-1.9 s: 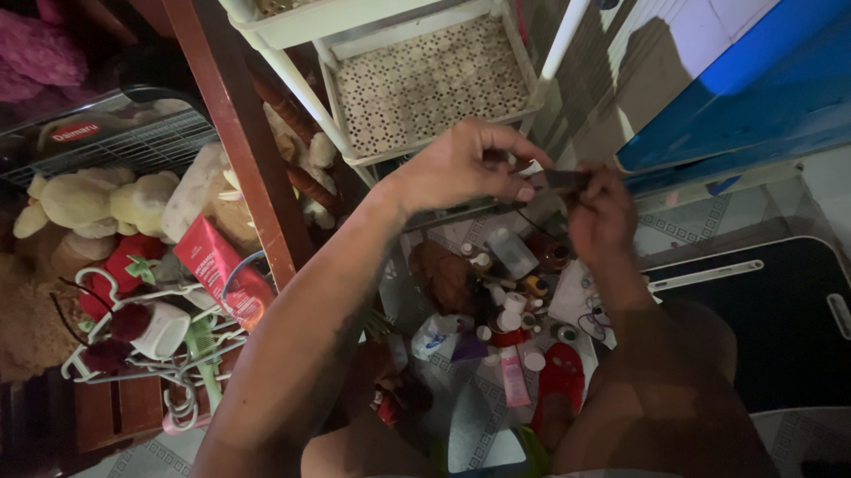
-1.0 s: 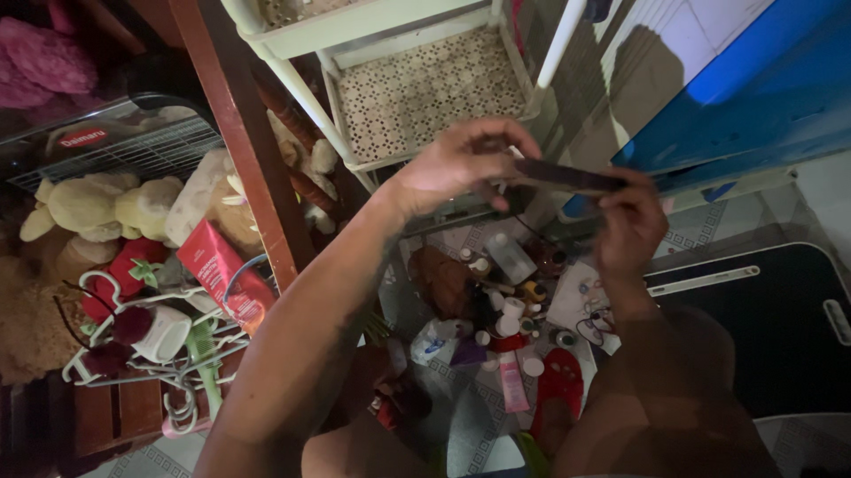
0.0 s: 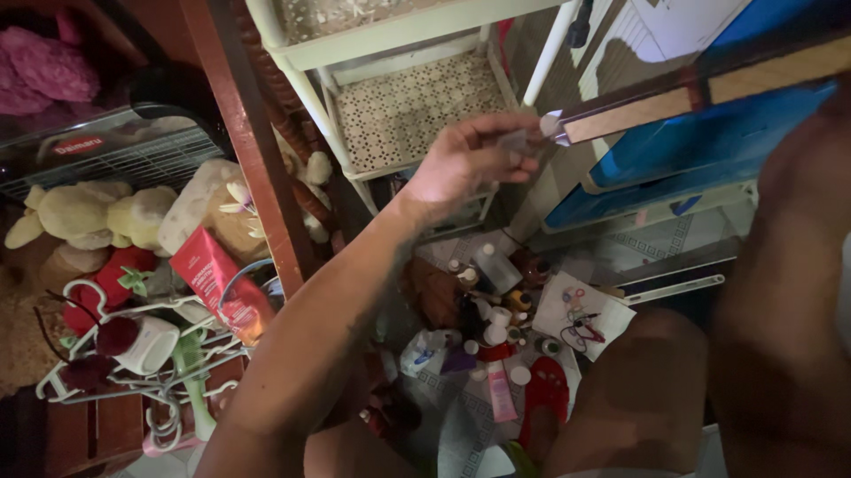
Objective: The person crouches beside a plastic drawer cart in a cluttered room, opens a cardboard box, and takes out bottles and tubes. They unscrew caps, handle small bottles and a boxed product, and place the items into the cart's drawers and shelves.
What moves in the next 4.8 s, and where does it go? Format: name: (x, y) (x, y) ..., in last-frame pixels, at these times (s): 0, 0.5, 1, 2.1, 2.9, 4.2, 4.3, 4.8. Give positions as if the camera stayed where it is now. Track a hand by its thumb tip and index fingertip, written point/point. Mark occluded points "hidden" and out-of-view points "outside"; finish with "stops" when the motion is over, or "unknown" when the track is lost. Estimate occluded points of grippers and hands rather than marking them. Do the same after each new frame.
long narrow brown cardboard box: (705, 90) (737, 125) (706, 163) (563, 298) (570, 310) (547, 223) (533, 206) (512, 228)
toothbrush with clear head cap: (548, 131) (552, 137) (523, 127) (518, 181) (527, 193) (690, 148) (689, 171) (570, 193)
left hand: (511, 159)/(529, 121) (503, 143)/(534, 114) (477, 125)/(508, 97) (493, 118)/(510, 100) (492, 116)/(528, 111) (529, 257)/(539, 227) (515, 234)/(523, 199) (524, 231)/(520, 212)
right hand: outside/(824, 31) outside outside (523, 215)/(526, 206) (533, 235)/(536, 225) (655, 167)/(654, 155) (652, 176)/(657, 158) (554, 207)/(561, 191)

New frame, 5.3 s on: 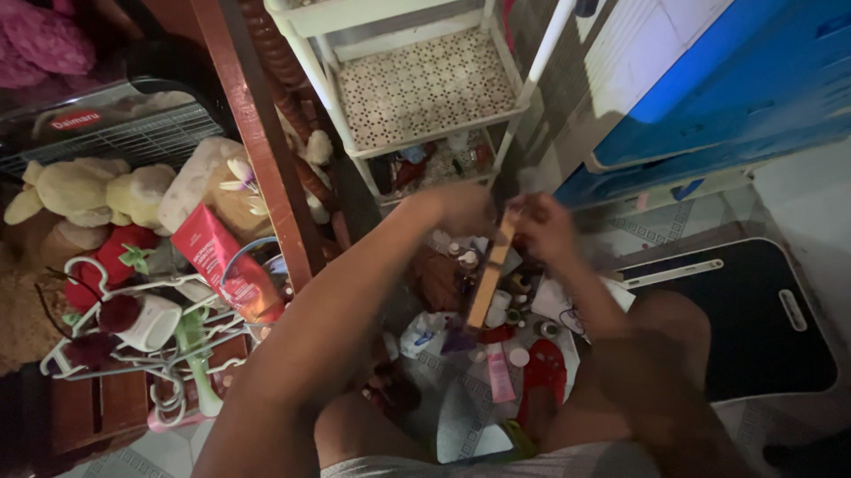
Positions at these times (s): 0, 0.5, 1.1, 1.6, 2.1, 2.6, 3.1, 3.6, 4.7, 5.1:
long narrow brown cardboard box: (492, 270) (486, 326) (485, 354) stops
toothbrush with clear head cap: (524, 206) (504, 248) (495, 264) (499, 257) hidden hidden hidden hidden hidden hidden
light blue powder bottle: (414, 154) (414, 154) (414, 154) (414, 154) (414, 154) (414, 154) hidden hidden (518, 183) (522, 188)
left hand: (497, 239)/(483, 230) (466, 255)/(469, 242) (458, 308)/(464, 284) (477, 269)/(480, 262) (476, 284)/(477, 278) (470, 294)/(475, 289) (433, 211)/(433, 205) (403, 187)/(404, 188) (523, 231)/(498, 180) (528, 235)/(514, 169)
right hand: (516, 218)/(515, 206) (496, 270)/(497, 246) (502, 258)/(493, 255) (496, 256)/(494, 255) (477, 308)/(475, 299) (473, 306)/(477, 285) (420, 206)/(415, 193) (411, 191)/(410, 180) (524, 215)/(539, 169) (515, 219)/(529, 180)

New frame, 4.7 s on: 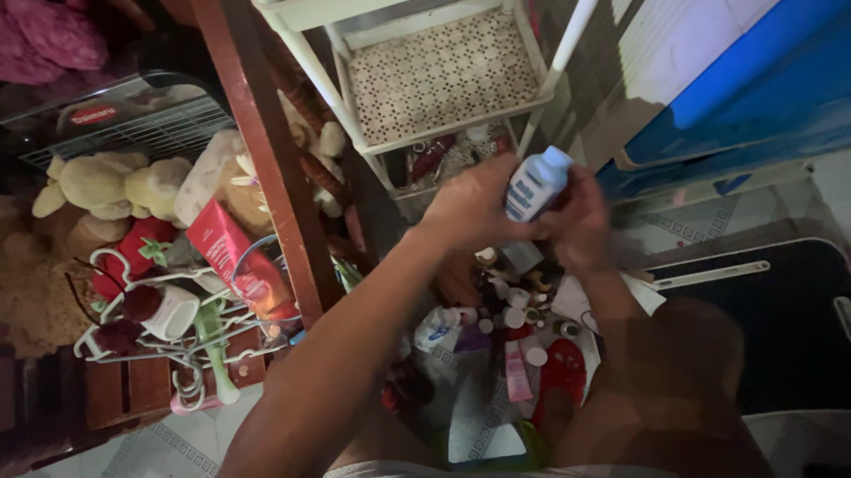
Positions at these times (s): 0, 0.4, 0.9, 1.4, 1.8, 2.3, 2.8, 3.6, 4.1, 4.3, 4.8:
light blue powder bottle: (536, 185) (540, 191) (545, 204) (562, 204) (571, 206) (569, 208) (564, 210) hidden hidden hidden hidden
left hand: (540, 238)/(515, 180) (545, 242)/(532, 168) (549, 228)/(559, 191) (578, 225)/(570, 183) (584, 228)/(584, 182) (575, 237)/(586, 194) (569, 228)/(568, 187) (481, 242)/(481, 235) (478, 251)/(477, 246) (478, 250)/(479, 246) (479, 270)/(479, 258)
right hand: (543, 217)/(562, 166) (533, 221)/(550, 179) (536, 229)/(552, 197) (531, 225)/(573, 195) (542, 214)/(592, 183) (554, 210)/(595, 179) (544, 220)/(573, 191) (446, 278)/(442, 260) (410, 275)/(407, 253) (407, 274)/(403, 255) (423, 270)/(415, 254)

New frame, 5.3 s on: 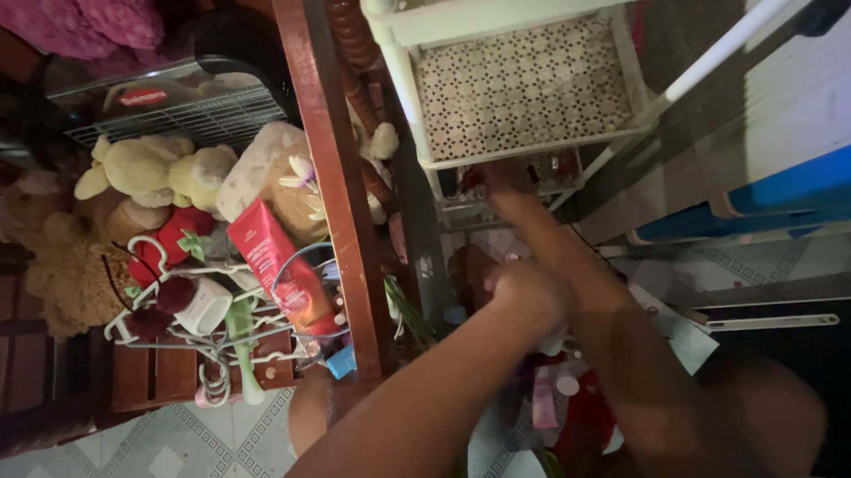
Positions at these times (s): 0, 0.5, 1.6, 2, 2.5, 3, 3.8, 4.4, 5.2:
long shiny red bottle: (471, 179) (488, 166) (617, 236) (547, 333) (527, 268) (467, 293) hidden hidden hidden
left hand: (545, 320)/(543, 304) (526, 252)/(520, 239) (567, 183)/(569, 165) (548, 184)/(550, 170) (538, 229)/(533, 212) (532, 342)/(540, 328) (548, 280)/(539, 275) (520, 273)/(516, 256) (485, 216)/(486, 211)
right hand: (484, 185)/(470, 174) (490, 180)/(491, 152) (626, 239)/(653, 197) (555, 326)/(549, 258) (539, 265)/(554, 219) (469, 280)/(466, 266) (455, 276)/(451, 271) (449, 280)/(445, 274) (466, 261)/(460, 255)

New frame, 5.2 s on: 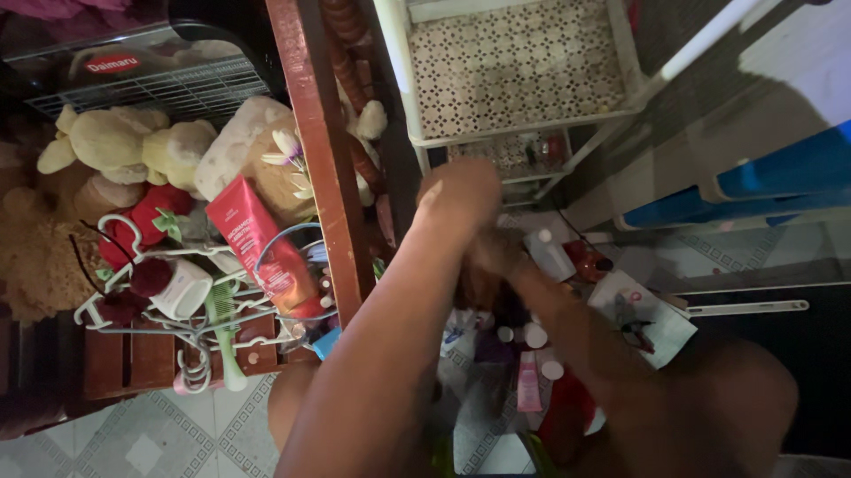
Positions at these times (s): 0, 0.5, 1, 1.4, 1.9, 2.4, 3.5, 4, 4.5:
small round red perfume bottle: (553, 149) (533, 152) (512, 155) (526, 179) (546, 212) (569, 250) (689, 265) (712, 276) (720, 289)
black cosmetic tube with silver ends: (437, 158) hidden hidden hidden hidden (529, 216) (627, 212) (643, 201) (655, 213)
left hand: (479, 195)/(479, 191) (472, 185)/(477, 177) (463, 174)/(467, 167) (467, 165)/(466, 164) (473, 163)/(471, 163) (529, 183)/(555, 169) (608, 227)/(648, 178) (637, 224)/(656, 170) (624, 218)/(632, 179)
right hand: (457, 244)/(451, 237) (534, 150)/(536, 139) (499, 162)/(502, 143) (434, 176)/(435, 172) (449, 160)/(442, 155) (552, 216)/(537, 221) (665, 215)/(644, 201) (699, 205)/(668, 206) (706, 214)/(667, 219)

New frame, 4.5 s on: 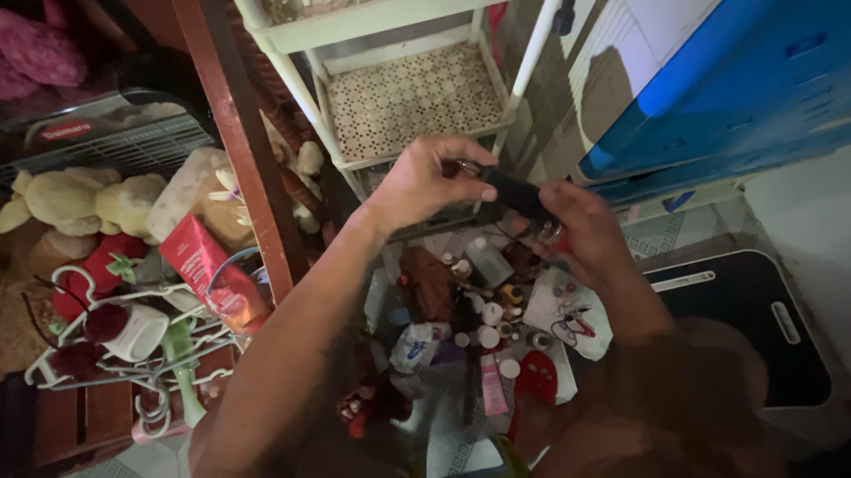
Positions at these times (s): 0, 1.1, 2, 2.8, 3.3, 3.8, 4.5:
left hand: (485, 197)/(487, 168) (458, 275)/(459, 258) (445, 248)/(444, 231) (398, 186)/(401, 182) (405, 182)/(402, 180) (412, 188)/(398, 179) (408, 189)/(397, 178)
right hand: (548, 188)/(528, 198) (484, 277)/(485, 270) (485, 292)/(485, 293) (444, 209)/(438, 199) (434, 186)/(432, 175) (432, 186)/(432, 172) (430, 199)/(430, 182)

